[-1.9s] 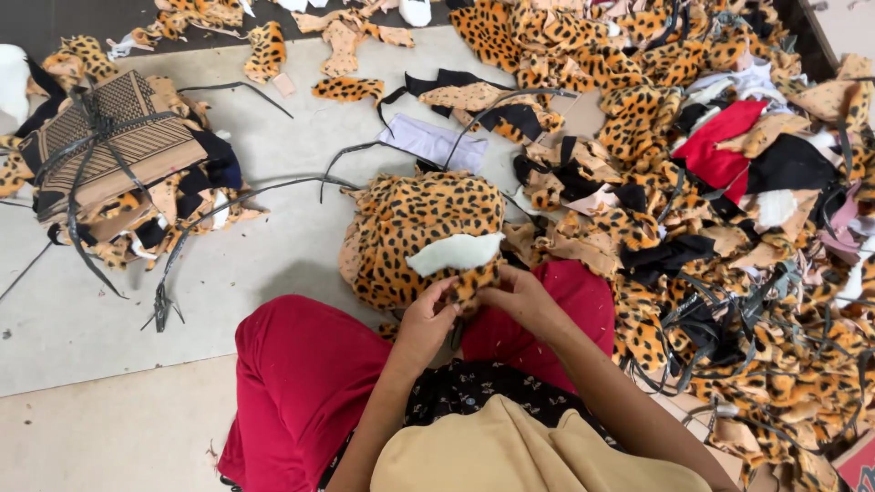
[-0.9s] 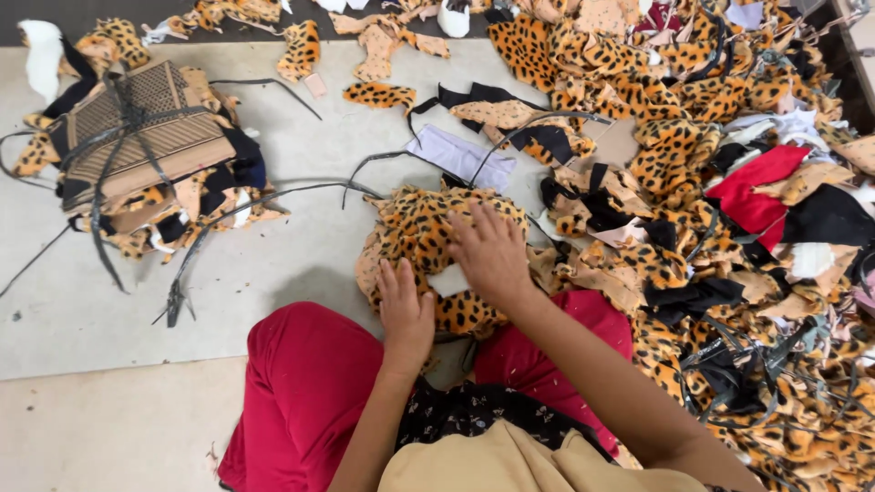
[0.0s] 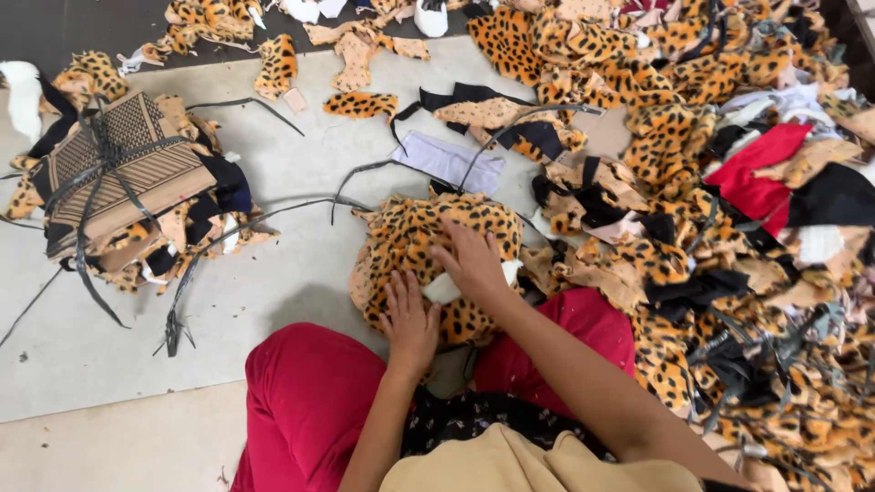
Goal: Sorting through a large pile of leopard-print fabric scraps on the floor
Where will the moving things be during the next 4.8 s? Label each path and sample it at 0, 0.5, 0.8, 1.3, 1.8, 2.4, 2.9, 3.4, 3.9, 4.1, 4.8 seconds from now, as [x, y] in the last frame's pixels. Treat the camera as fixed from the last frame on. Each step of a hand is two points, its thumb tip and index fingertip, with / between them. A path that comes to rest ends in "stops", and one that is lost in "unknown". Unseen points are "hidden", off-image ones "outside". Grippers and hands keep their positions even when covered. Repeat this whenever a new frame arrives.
tiny tan fabric scrap: hidden [450, 245] [453, 275] [459, 263] hidden hidden [460, 277] stops
long leopard-print strip: hidden hidden hidden hidden [665, 152] [665, 152] [665, 152] [661, 139] [646, 246] [617, 303] [532, 339]
left hand: [434, 303]/[409, 271] [394, 316]/[366, 291] [417, 306]/[387, 277] [378, 317]/[351, 291] [437, 294]/[417, 269] [438, 290]/[416, 265] [577, 254]/[555, 219] [667, 206]/[643, 189] [648, 217]/[634, 211] [645, 300]/[631, 290] [537, 369]/[546, 351]
right hand: [430, 248]/[440, 219] [429, 246]/[435, 221] [453, 271]/[442, 264] [458, 258]/[459, 252] [428, 287]/[424, 252] [432, 285]/[426, 253] [569, 256]/[570, 216] [652, 170]/[659, 156] [651, 284]/[668, 262] [615, 338]/[623, 318] [546, 321]/[543, 300]

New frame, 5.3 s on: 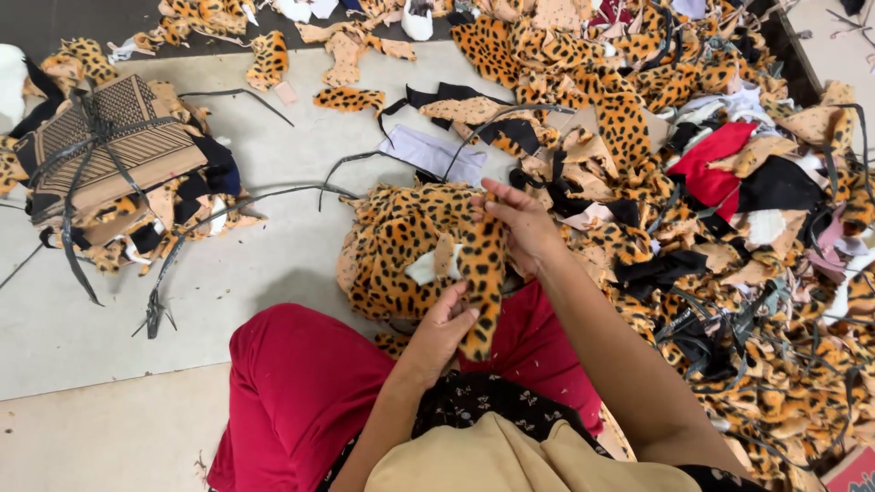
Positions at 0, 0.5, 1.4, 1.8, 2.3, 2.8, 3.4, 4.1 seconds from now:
long leopard-print strip: [480, 280] [459, 238] stops
left hand: [479, 313]/[476, 284] [459, 279]/[445, 246] [448, 298]/[441, 273] [432, 297]/[429, 270] [433, 307]/[415, 273] [449, 309]/[429, 263] [537, 313]/[526, 279] [559, 296]/[531, 282]
right hand: [485, 205]/[485, 180] [467, 196]/[464, 161] [467, 278]/[477, 269] [471, 286]/[469, 274] [415, 259]/[413, 226] [436, 259]/[432, 225] [519, 307]/[524, 267] [602, 183]/[600, 184]

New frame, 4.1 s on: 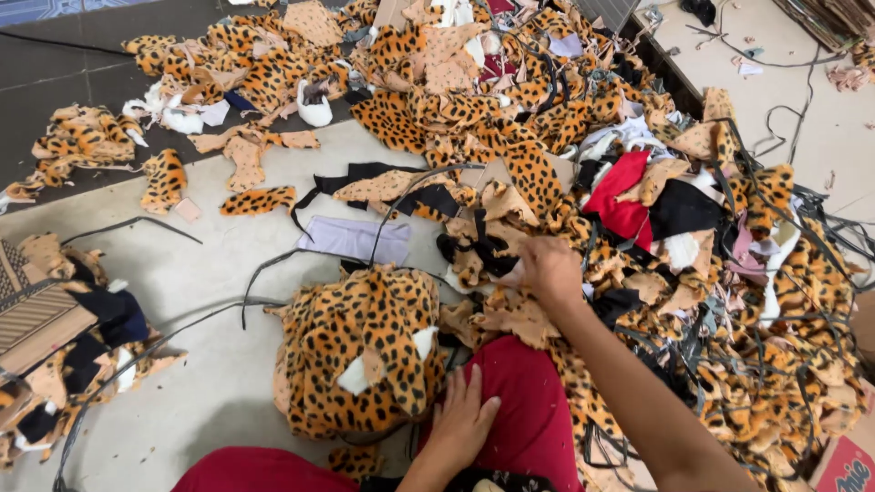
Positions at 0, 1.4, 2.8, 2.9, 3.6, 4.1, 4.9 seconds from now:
oblong leopard-print scrap: [532, 175] [493, 379] [324, 343] [323, 363] [374, 336] [363, 336] [363, 336]
left hand: [500, 386]/[476, 366] [477, 410]/[489, 382] [299, 425]/[307, 400] [284, 430]/[306, 396] [355, 428]/[346, 405] [338, 439]/[319, 412] [362, 353]/[336, 330]
right hand: [523, 245]/[522, 245] [508, 373]/[493, 353] [296, 388]/[285, 349] [285, 422]/[270, 380] [352, 323]/[330, 299] [320, 388]/[315, 341] [348, 363]/[334, 329]

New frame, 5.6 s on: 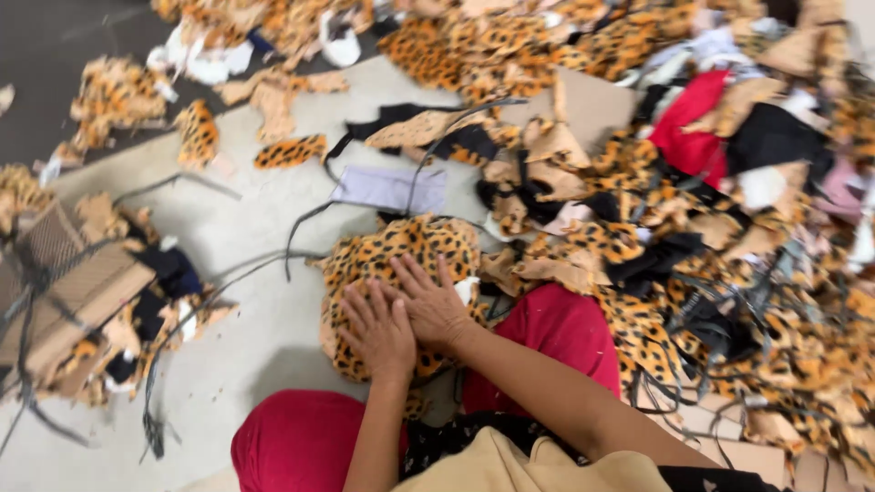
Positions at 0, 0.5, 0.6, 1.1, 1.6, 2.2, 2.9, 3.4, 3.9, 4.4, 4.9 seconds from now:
wide leopard-print scrap with tan backing: [554, 145] [554, 145] [554, 145] [554, 145] [554, 145] [554, 145] [554, 145] [554, 145] [554, 145] [564, 137] [589, 295]
left hand: [399, 303]/[371, 283] [417, 299]/[389, 279] [416, 295]/[389, 276] [403, 303]/[383, 283] [393, 308]/[373, 290] [400, 307]/[376, 285] [482, 345]/[468, 310] [483, 337]/[464, 301] [560, 234]/[534, 208] [538, 209]/[517, 192] [541, 285]/[536, 248]
right hand: [392, 312]/[375, 281] [415, 306]/[397, 273] [413, 304]/[398, 272] [449, 341]/[409, 303] [435, 368]/[405, 306] [387, 302]/[375, 277] [480, 339]/[471, 304] [468, 331]/[467, 293] [547, 207]/[558, 183] [577, 145]/[579, 136] [612, 265]/[603, 266]

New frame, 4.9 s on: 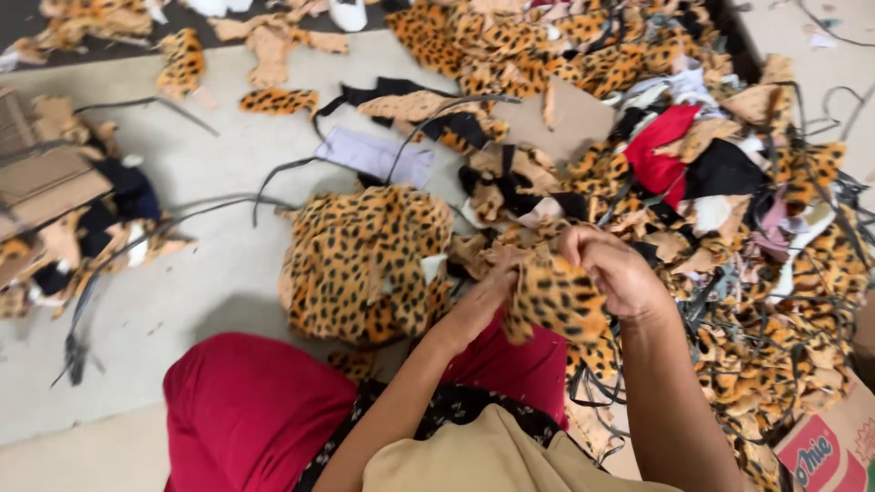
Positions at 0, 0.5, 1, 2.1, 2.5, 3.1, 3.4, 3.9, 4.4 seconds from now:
wide leopard-print scrap with tan backing: [554, 295] [420, 394] [384, 300] [383, 300] [369, 289] stops
left hand: [512, 277]/[512, 245] [399, 387]/[420, 363] [314, 333]/[316, 310] [342, 321]/[323, 290] [384, 312]/[362, 279] [385, 311]/[364, 274] [409, 304]/[386, 264] [498, 333]/[494, 301] [498, 330]/[491, 296]
right hand: [580, 267]/[572, 268] [413, 355]/[408, 364] [430, 282]/[421, 275] [424, 276]/[415, 261] [348, 270]/[343, 235] [360, 265]/[351, 237] [383, 263]/[374, 236] [545, 247]/[554, 231] [478, 194]/[484, 177]

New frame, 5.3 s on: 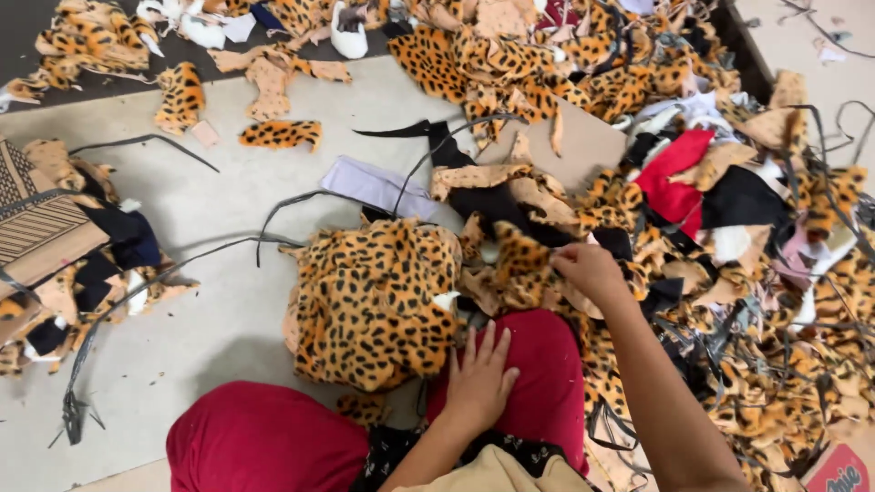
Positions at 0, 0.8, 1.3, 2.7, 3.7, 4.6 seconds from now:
narrow leopard-print scrap: [524, 261] [471, 256] [494, 330] [419, 290] [419, 297] [419, 297]
left hand: [517, 366]/[508, 330] [490, 383]/[484, 348] [497, 372]/[512, 343] [402, 343]/[385, 303] [401, 326]/[382, 295] [466, 375]/[457, 341]
right hand: [552, 258]/[554, 265] [479, 269]/[486, 263] [503, 388]/[509, 395] [418, 235]/[425, 208] [406, 288]/[401, 256] [490, 384]/[495, 364]

